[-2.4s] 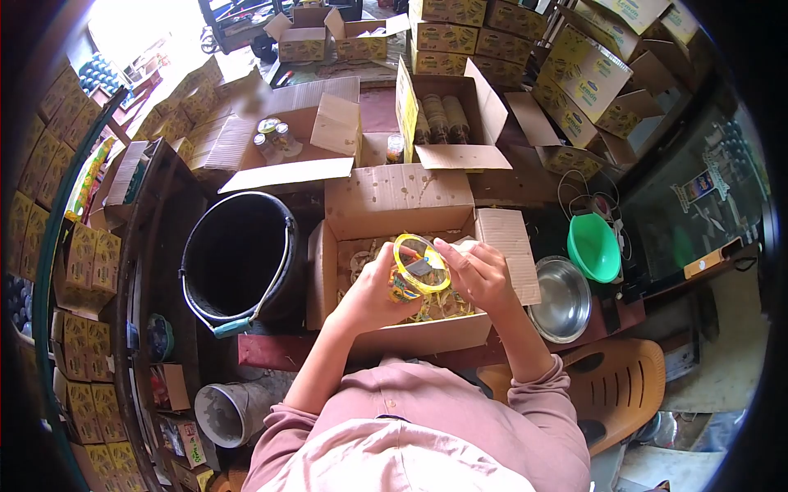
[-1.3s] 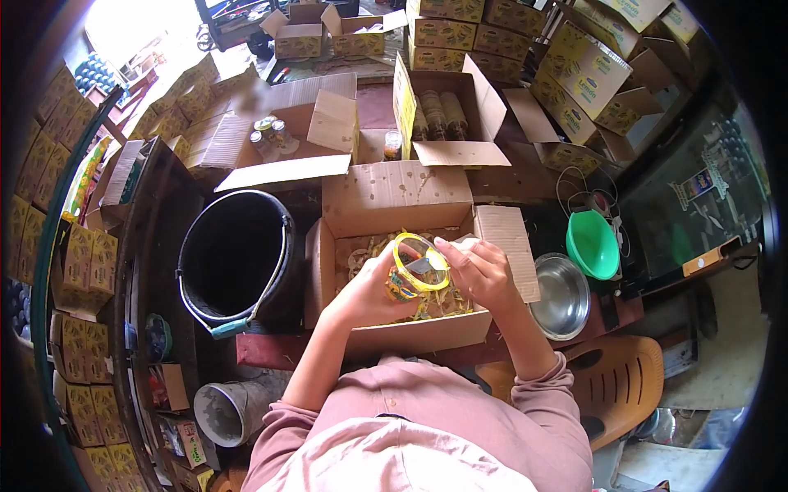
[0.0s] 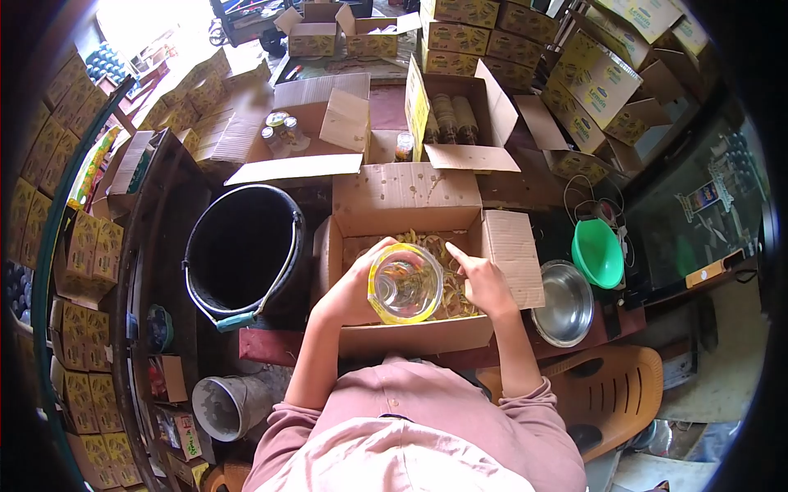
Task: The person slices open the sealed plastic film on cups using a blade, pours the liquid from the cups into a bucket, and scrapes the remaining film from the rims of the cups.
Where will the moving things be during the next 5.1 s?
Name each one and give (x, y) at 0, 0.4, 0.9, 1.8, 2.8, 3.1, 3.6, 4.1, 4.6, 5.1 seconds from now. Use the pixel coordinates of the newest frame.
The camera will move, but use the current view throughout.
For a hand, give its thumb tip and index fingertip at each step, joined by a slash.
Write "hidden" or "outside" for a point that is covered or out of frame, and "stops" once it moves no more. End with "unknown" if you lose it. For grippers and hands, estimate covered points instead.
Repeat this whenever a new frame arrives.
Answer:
clear plastic cup with yellow rim: (404, 284) (397, 244) (383, 247) (400, 261) (409, 268) (403, 264) (409, 273) (412, 272) (413, 276) (406, 261)
small metal blade: hidden (463, 244) (447, 254) (439, 244) (443, 243) (445, 254) stops
left hand: (410, 312)/(414, 266) (413, 294)/(385, 225) (410, 276)/(372, 224) (420, 288)/(386, 236) (421, 299)/(405, 240) (419, 298)/(399, 238) (420, 305)/(408, 248) (420, 304)/(412, 248) (416, 309)/(421, 265) (421, 291)/(409, 237)
right hand: (472, 278)/(453, 247) (465, 259)/(466, 243) (444, 269)/(452, 256) (440, 262)/(443, 247) (449, 259)/(450, 246) (446, 268)/(449, 256) stops

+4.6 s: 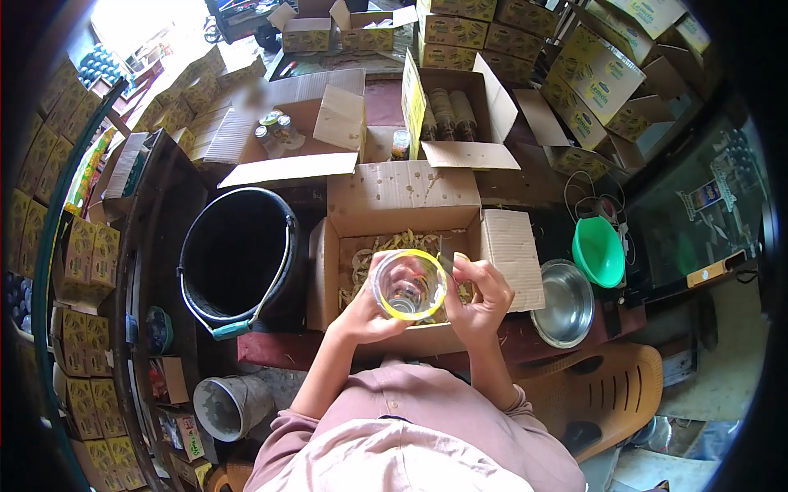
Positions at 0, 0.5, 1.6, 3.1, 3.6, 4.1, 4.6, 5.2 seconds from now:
clear plastic cup with yellow rim: (409, 285) (401, 270) (400, 273) (405, 265) (406, 269) (408, 274) stops
left hand: (412, 319)/(416, 273) (417, 301)/(404, 245) (410, 305)/(404, 249) (420, 292)/(398, 245) unknown
right hand: (446, 275)/(452, 261) (443, 279)/(447, 263) (450, 272)/(457, 262) (436, 278)/(444, 272) (444, 274)/(452, 269) (447, 277)/(454, 267) (449, 276)/(458, 269) (443, 283)/(453, 278)

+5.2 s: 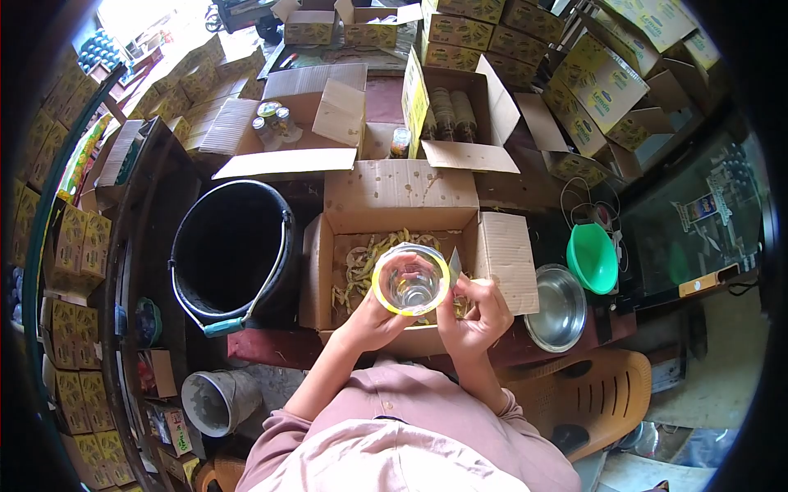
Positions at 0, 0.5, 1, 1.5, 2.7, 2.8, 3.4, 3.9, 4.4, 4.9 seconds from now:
left hand: (422, 308)/(410, 255) (424, 305)/(413, 251) (418, 308)/(411, 257) (411, 311)/(408, 261) stops

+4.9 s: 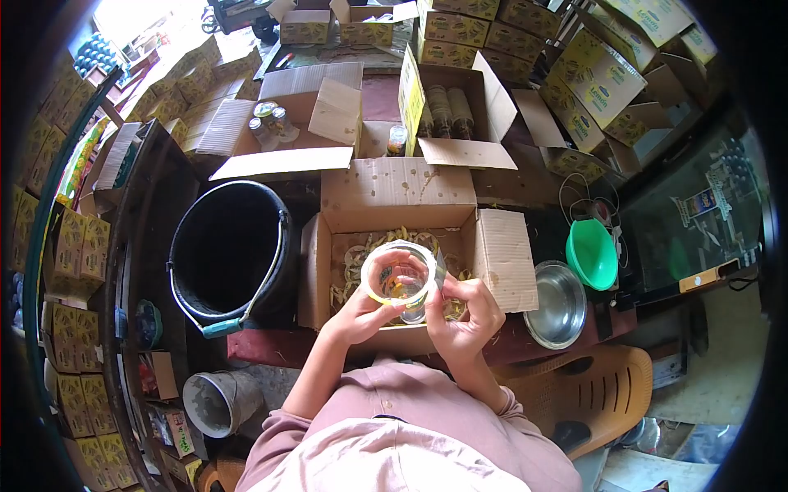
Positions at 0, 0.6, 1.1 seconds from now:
left hand: (407, 308)/(405, 255) (408, 314)/(408, 260) (416, 323)/(410, 267)

